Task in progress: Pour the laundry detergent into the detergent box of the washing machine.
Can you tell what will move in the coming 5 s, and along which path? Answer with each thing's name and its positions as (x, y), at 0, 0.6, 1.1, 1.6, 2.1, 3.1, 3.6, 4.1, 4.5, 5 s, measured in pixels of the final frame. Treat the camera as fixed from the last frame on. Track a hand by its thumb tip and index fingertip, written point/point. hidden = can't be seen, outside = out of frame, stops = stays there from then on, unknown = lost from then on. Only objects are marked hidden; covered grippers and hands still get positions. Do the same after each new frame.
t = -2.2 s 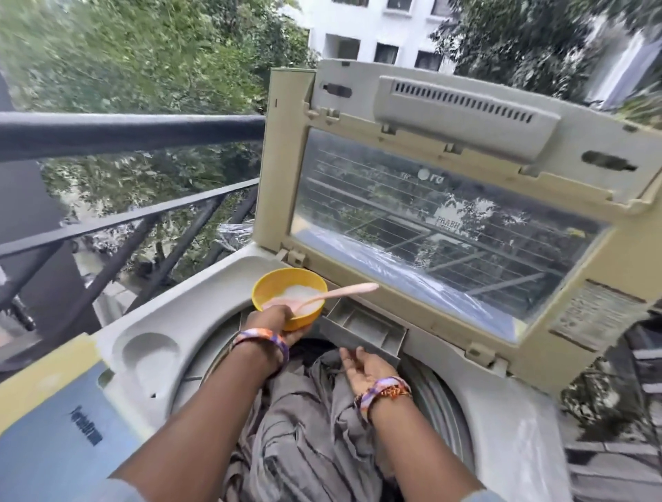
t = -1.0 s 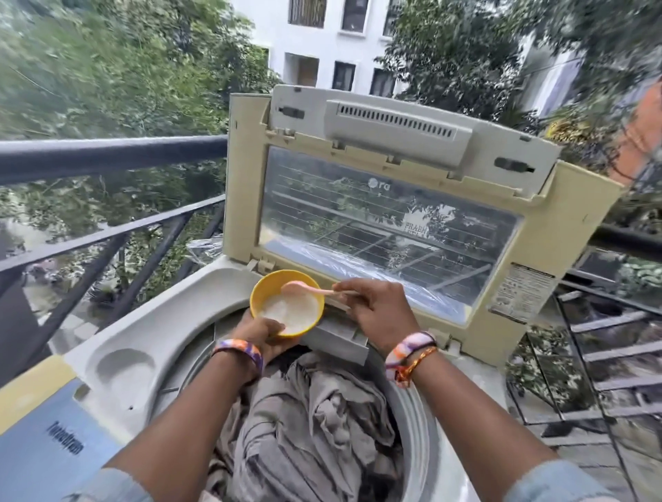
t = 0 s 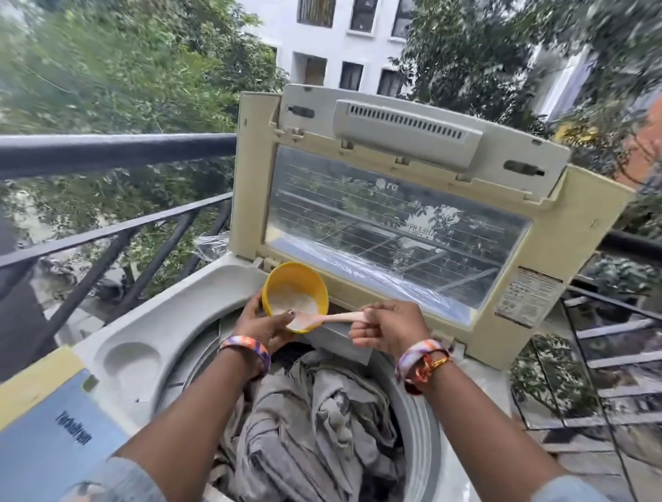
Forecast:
pink plastic spoon: (333, 318) (322, 314) (373, 313) (376, 318) (373, 319) (341, 293) (341, 320) (328, 319) (368, 319) (371, 328)
left hand: (296, 318)/(282, 290) (297, 313)/(286, 293) (294, 311)/(286, 294) (296, 312)/(284, 295) (294, 311)/(283, 292) (306, 314)/(294, 286) (316, 315)/(283, 272) (304, 315)/(294, 293) (291, 302)/(281, 295) (285, 298)/(275, 292)
right hand: (368, 314)/(361, 313) (356, 330)/(349, 331) (404, 333)/(401, 331) (405, 337)/(404, 332) (400, 345)/(399, 338) (373, 302)/(360, 293) (378, 323)/(370, 324) (366, 340)/(357, 340) (403, 342)/(398, 340) (400, 345)/(398, 341)

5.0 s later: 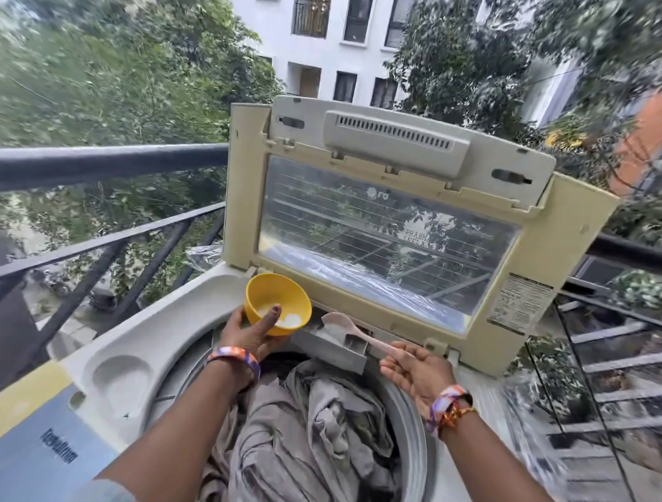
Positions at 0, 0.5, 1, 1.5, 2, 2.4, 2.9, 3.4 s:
yellow plastic bowl: (278, 303) (278, 304) (280, 304) (280, 299) (329, 328) (372, 441) hidden hidden
pink plastic spoon: (364, 336) (360, 343) (362, 338) (376, 305) (375, 345) (433, 456) outside hidden
left hand: (277, 308)/(268, 302) (279, 308)/(268, 302) (280, 308)/(268, 303) (281, 316)/(274, 294) (298, 348)/(330, 320) (339, 400)/(378, 390) outside outside
right hand: (393, 354)/(391, 350) (390, 352)/(382, 346) (399, 347)/(383, 343) (411, 321)/(403, 315) (417, 333)/(414, 338) (450, 450)/(471, 439) outside unknown

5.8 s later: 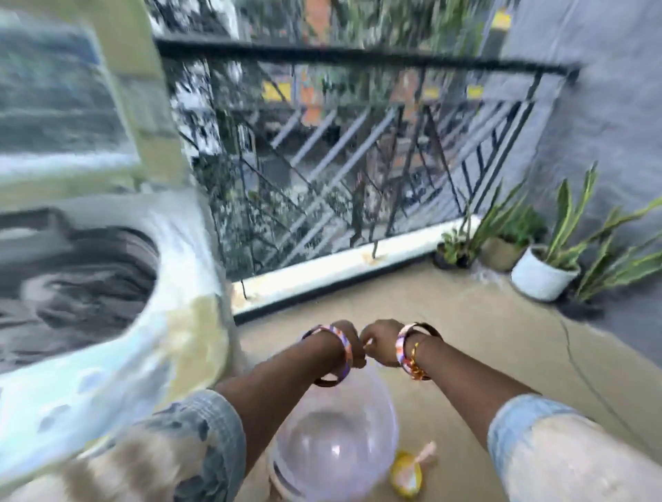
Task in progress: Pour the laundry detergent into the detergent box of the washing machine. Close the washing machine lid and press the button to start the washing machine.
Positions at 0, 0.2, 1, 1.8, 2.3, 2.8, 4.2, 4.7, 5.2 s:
grey detergent drawer: (26, 234) (26, 234) (26, 234) (11, 232) (15, 227) (17, 226) (17, 226) (17, 226) hidden
washing machine lid with glass window: (57, 93) (57, 93) (57, 93) (57, 93) (57, 93) (57, 93) outside outside outside
right hand: (363, 346)/(355, 349) (291, 275)/(293, 276) (42, 234)/(48, 225) (60, 225)/(53, 222) (57, 216)/(66, 220) outside/(3, 171) outside outside outside

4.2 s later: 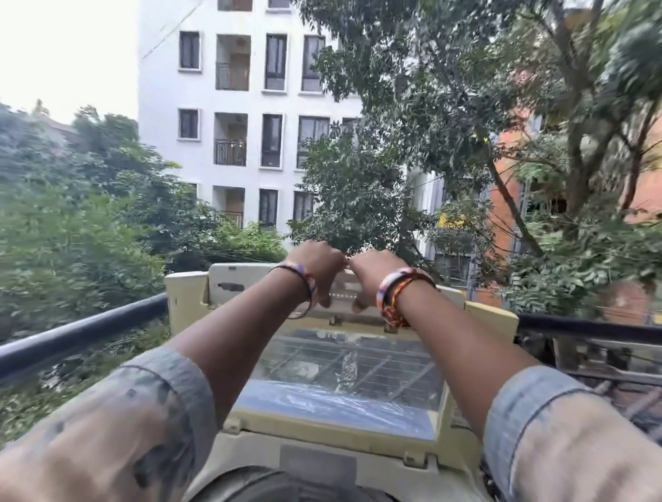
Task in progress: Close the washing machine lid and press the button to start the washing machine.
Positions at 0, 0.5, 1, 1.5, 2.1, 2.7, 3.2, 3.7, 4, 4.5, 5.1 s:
washing machine lid with glass window: (336, 357) (318, 410) outside outside outside outside stops
left hand: (331, 300)/(340, 266) (305, 440)/(295, 390) outside outside outside outside outside outside outside outside outside
right hand: (352, 306)/(351, 268) (339, 452)/(345, 380) outside outside outside outside outside outside outside outside outside

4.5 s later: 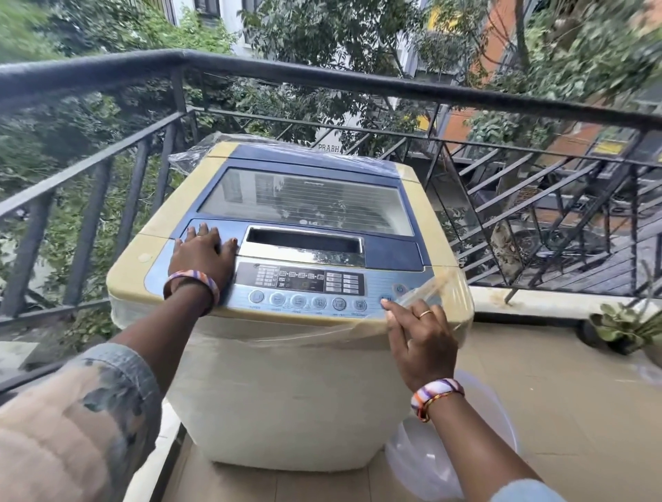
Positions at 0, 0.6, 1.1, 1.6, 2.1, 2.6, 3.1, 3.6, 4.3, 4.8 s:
left hand: (231, 239)/(217, 244) (219, 234)/(222, 239) (218, 237)/(218, 239) (218, 235)/(223, 238) (225, 214)/(248, 227) (270, 211)/(299, 242) (273, 223)/(301, 248) stops
right hand: (393, 312)/(384, 298) (383, 303)/(376, 295) (280, 314)/(281, 303) (280, 307)/(280, 304) (307, 276)/(297, 278) (319, 239)/(299, 243) stops

